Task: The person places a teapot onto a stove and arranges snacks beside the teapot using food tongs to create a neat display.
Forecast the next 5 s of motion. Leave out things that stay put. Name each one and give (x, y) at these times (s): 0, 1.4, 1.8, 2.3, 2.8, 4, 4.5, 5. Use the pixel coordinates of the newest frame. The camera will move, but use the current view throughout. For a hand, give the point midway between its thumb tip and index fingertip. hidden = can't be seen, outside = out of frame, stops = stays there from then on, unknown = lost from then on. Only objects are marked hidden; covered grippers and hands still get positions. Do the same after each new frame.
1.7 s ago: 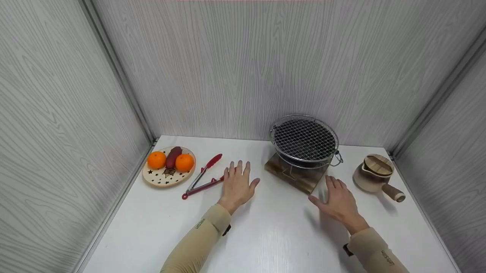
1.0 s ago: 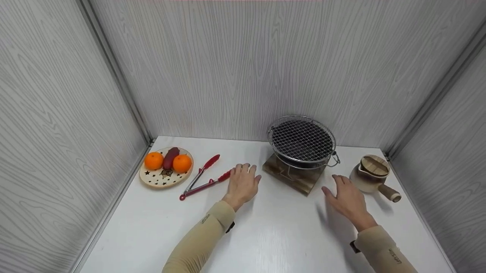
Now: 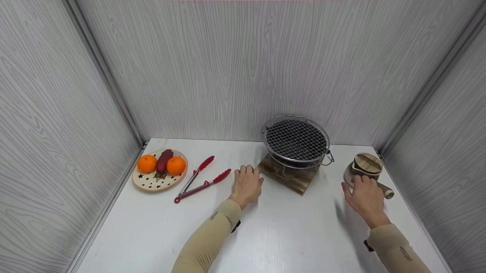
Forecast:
brown ceramic teapot with wooden lid: (364, 171) (364, 171) (364, 171) (364, 171) (361, 172) (365, 164) (368, 154) (360, 144)
left hand: (257, 171) (269, 172) (271, 173) (274, 174) (273, 172) (270, 165) stops
right hand: (345, 179) (370, 184) (369, 185) (369, 186) (372, 184) (380, 176) (385, 167) (378, 156)

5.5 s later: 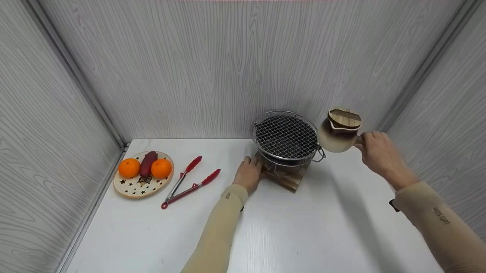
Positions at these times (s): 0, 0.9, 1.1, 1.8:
brown ceramic teapot with wooden lid: (339, 131) (315, 121) (311, 119) (300, 114)
right hand: (357, 139) (332, 126) (328, 124) (314, 119)

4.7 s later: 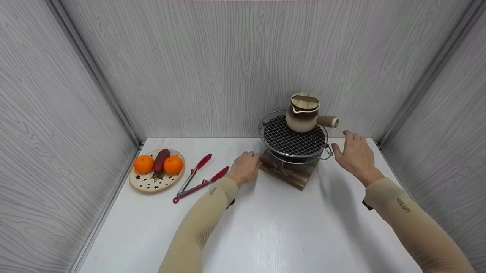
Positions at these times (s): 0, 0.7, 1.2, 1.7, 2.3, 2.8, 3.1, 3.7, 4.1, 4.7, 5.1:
left hand: (256, 157) (246, 157) (236, 161) (224, 163) (210, 168) (202, 173) (201, 175) (196, 180) (195, 179) (194, 177) (190, 175)
right hand: (336, 134) (333, 152) (324, 164) (310, 176) (300, 182) (293, 183) (292, 181) (292, 180) stops

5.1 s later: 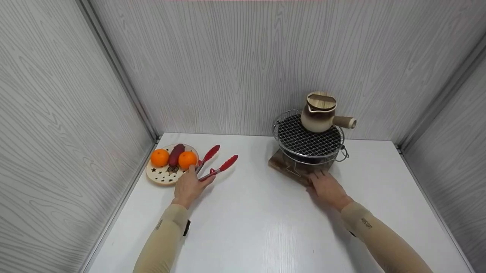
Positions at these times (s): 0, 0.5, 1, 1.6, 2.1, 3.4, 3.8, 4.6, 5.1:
red-tipped metal food tongs: (206, 169) (202, 165) (190, 162) (177, 160) (165, 159) (147, 168) (146, 171) stops
left hand: (203, 170) (198, 169) (188, 165) (173, 164) (161, 161) (146, 172) (146, 174) stops

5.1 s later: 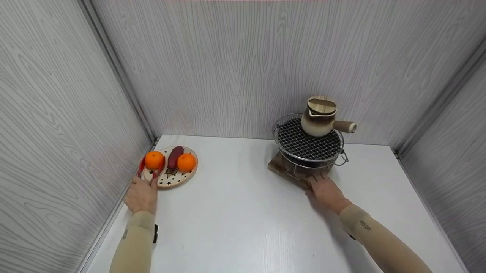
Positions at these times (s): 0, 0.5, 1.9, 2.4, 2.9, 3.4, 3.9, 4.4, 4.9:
red-tipped metal food tongs: (147, 175) (147, 174) (169, 158) (174, 154) (180, 151) (189, 148) (196, 145) (205, 141) (217, 138)
orange tangerine: (154, 160) (154, 156) (179, 141) (185, 138) (194, 134) (204, 132) (213, 127) (222, 124) (234, 123)
left hand: (144, 178) (144, 176) (165, 162) (169, 159) (176, 154) (186, 151) (194, 147) (202, 145) (213, 142)

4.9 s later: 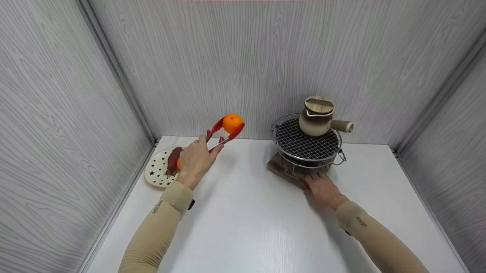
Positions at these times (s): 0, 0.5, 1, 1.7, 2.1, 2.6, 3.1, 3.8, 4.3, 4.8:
red-tipped metal food tongs: (215, 139) (223, 137) (234, 135) (247, 133) (253, 132) (261, 132) stops
orange tangerine: (232, 124) (242, 123) (252, 121) (266, 121) (272, 122) (278, 122) (280, 123) stops
left hand: (212, 142) (220, 141) (229, 139) (242, 137) (248, 136) (256, 136) stops

